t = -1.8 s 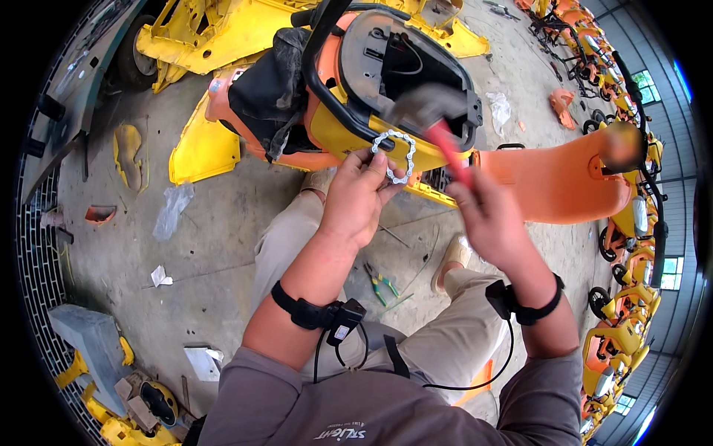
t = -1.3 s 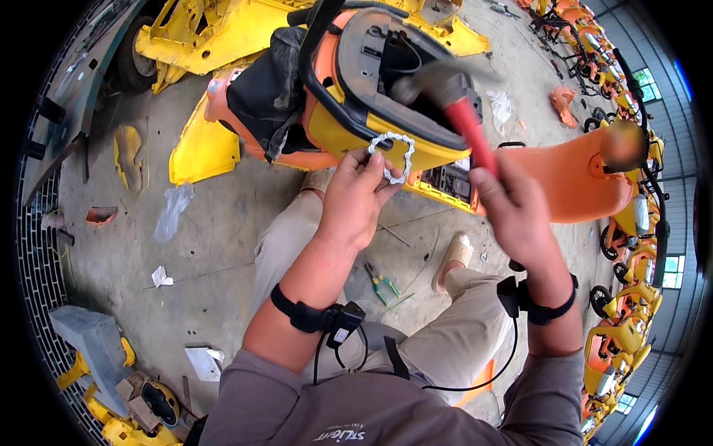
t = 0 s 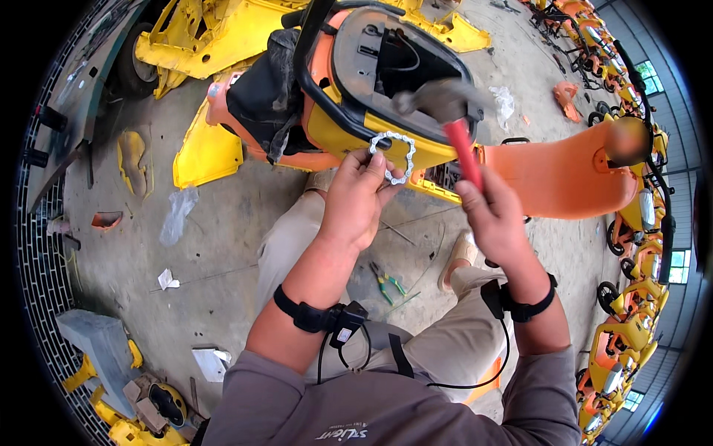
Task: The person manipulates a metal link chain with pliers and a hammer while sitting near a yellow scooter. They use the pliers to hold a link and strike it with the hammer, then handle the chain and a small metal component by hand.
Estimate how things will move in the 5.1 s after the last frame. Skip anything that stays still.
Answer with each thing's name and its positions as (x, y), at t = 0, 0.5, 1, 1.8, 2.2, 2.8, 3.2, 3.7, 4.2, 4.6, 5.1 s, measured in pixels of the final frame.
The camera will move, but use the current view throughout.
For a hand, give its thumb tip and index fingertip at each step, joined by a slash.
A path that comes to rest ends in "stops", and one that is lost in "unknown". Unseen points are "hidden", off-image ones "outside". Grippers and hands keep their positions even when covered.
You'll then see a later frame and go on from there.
red-handled claw hammer: (463, 151) (441, 165) (472, 133) (434, 148) (432, 148) (432, 148) (447, 135) (438, 140) (436, 144) (441, 141) (411, 112)
right hand: (458, 187)/(459, 182) (449, 191)/(453, 190) (457, 178)/(467, 182) (446, 179)/(459, 181) (445, 182)/(457, 186) (444, 184)/(458, 189) (448, 174)/(462, 182) (448, 175)/(462, 181) (448, 173)/(456, 178) (447, 176)/(451, 175) (399, 146)/(407, 135)

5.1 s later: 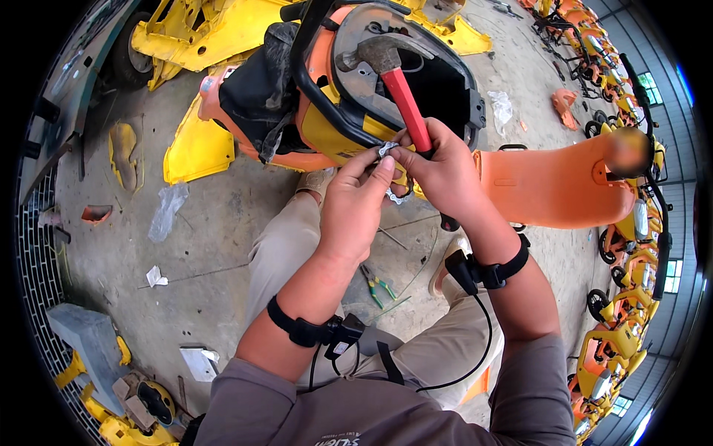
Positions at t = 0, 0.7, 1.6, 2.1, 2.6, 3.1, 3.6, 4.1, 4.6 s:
silver chain loop: (393, 171) (393, 163) (400, 166) (400, 165) (400, 166) (400, 165) (400, 166) (418, 169) (480, 209)
red-handled claw hammer: (411, 117) (451, 132) (438, 156) (454, 149) (467, 135) (489, 130) (492, 138) (499, 171) (516, 200)
left hand: (387, 157)/(395, 156) (379, 158)/(387, 161) (384, 158)/(391, 162) (387, 159)/(391, 161) (386, 159)/(390, 163) (385, 158)/(389, 162) (383, 157)/(389, 161) (419, 180)/(417, 165) (464, 228)/(476, 214)
right hand: (396, 153)/(405, 141) (443, 163)/(445, 162) (450, 186)/(465, 194) (461, 180)/(475, 190) (475, 162)/(480, 175) (475, 170)/(476, 177) (477, 173)/(475, 180) (488, 189)/(478, 188) (500, 205)/(497, 209)

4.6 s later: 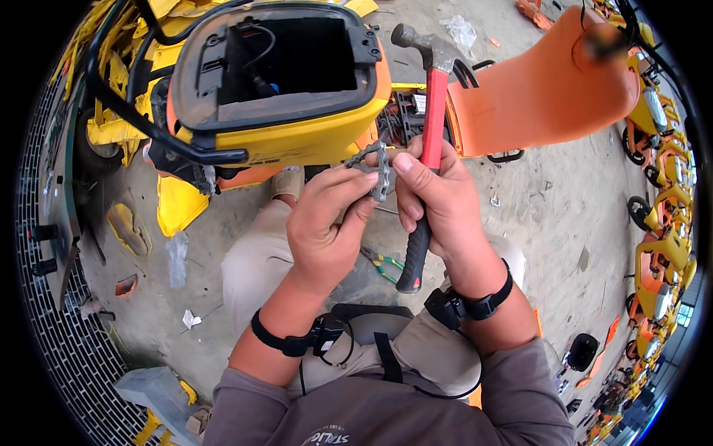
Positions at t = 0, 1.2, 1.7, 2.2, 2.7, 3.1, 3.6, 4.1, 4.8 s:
silver chain loop: (379, 169) (443, 159) (440, 159) (437, 159) (430, 162) (415, 164) (399, 159) (372, 172) (396, 205)
red-handled claw hammer: (432, 136) (498, 149) (494, 152) (490, 152) (484, 152) (472, 151) (448, 150) (449, 171) (370, 258)
left hand: (374, 199)/(372, 179) (437, 194)/(430, 166) (434, 190)/(429, 167) (430, 187)/(426, 167) (426, 187)/(419, 164) (416, 182)/(406, 168) (406, 181)/(406, 163) (348, 154)/(370, 153) (375, 163)/(393, 186)
right hand: (404, 153)/(410, 158) (471, 147)/(470, 152) (471, 156)/(469, 151) (469, 155)/(465, 150) (462, 153)/(458, 151) (449, 153)/(448, 150) (425, 153)/(428, 148) (446, 187)/(449, 179) (406, 187)/(389, 198)

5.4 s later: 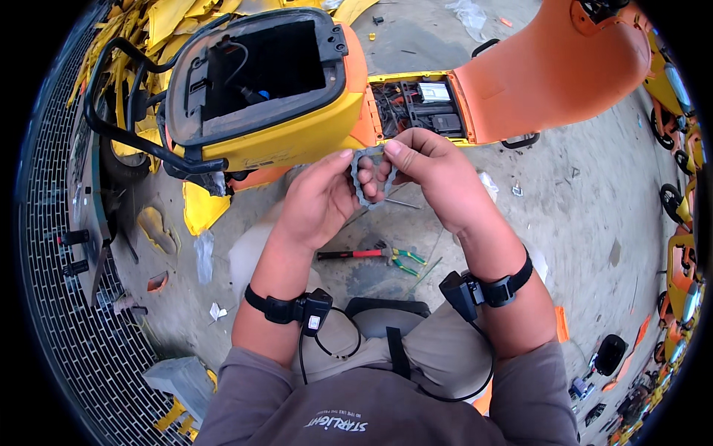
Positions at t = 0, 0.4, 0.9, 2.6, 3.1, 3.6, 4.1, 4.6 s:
silver chain loop: (373, 176) (367, 158) (369, 160) (402, 148) (396, 152) (392, 153) (395, 149) (385, 139)
left hand: (341, 151)/(366, 161) (321, 149)/(344, 135) (335, 154)/(349, 137) (354, 160)/(354, 150) (357, 162)/(357, 151) (359, 164)/(359, 152) (362, 165)/(361, 154) (361, 162)/(359, 148)
right hand: (389, 143)/(384, 155) (387, 125)/(380, 143) (390, 123)/(377, 140) (404, 140)/(383, 136) (397, 142)/(379, 142) (396, 149)/(374, 150) (396, 146)/(377, 148) (395, 141)/(379, 123)

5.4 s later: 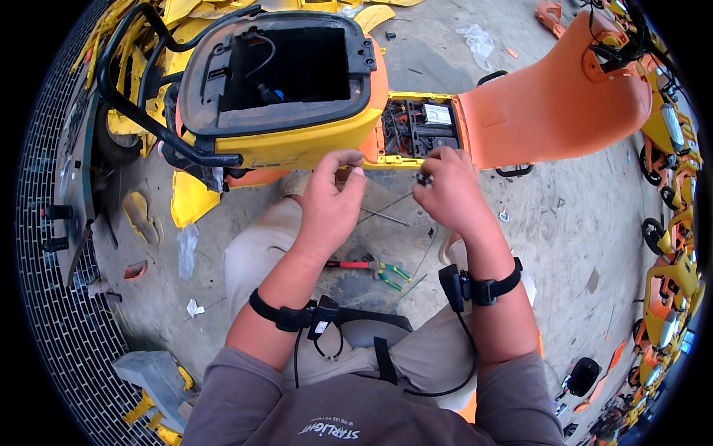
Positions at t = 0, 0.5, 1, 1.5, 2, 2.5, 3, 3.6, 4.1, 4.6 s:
silver chain loop: (424, 176) (440, 158) (437, 165) (427, 159) (430, 145) (378, 176) (377, 180) (360, 190) (402, 191) (403, 183)
left hand: (359, 173)/(359, 158) (359, 170)/(359, 158) (364, 172)/(366, 162) (366, 174)/(368, 165) (371, 169)/(372, 161) (347, 141)/(389, 142) (351, 140)/(388, 142) (346, 150)/(366, 165) (385, 155)/(406, 134) (382, 152)/(402, 135)
right hand: (421, 185)/(429, 172) (426, 156)/(433, 149) (426, 172)/(435, 164) (423, 163)/(422, 168) (463, 139)/(427, 125) (449, 150)/(437, 152) (446, 147)/(435, 151) (409, 170)/(387, 180) (444, 158)/(397, 157) (406, 178)/(410, 143)

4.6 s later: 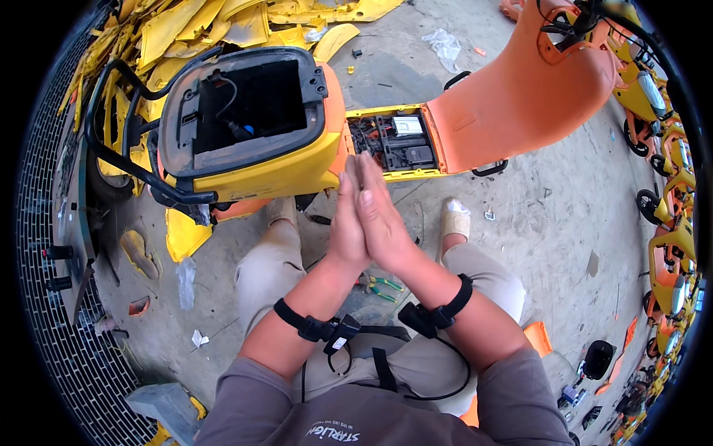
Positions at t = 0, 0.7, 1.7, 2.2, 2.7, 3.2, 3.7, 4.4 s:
silver chain loop: (364, 200) (364, 189) (378, 184) (388, 185) (362, 186) (358, 227) (374, 235) (368, 222)
left hand: (339, 174)/(361, 154) (353, 181)/(362, 159) (374, 192)/(366, 177) (375, 208)/(379, 197) (337, 194)/(361, 167) (340, 239)/(376, 220) (337, 254)/(376, 246) (345, 248)/(379, 226)
right hand: (362, 196)/(367, 161) (393, 160)/(387, 158) (381, 168)/(377, 167) (400, 159)/(393, 161) (378, 211)/(369, 204) (400, 252)/(361, 237) (409, 249)/(371, 228) (410, 250)/(370, 226)

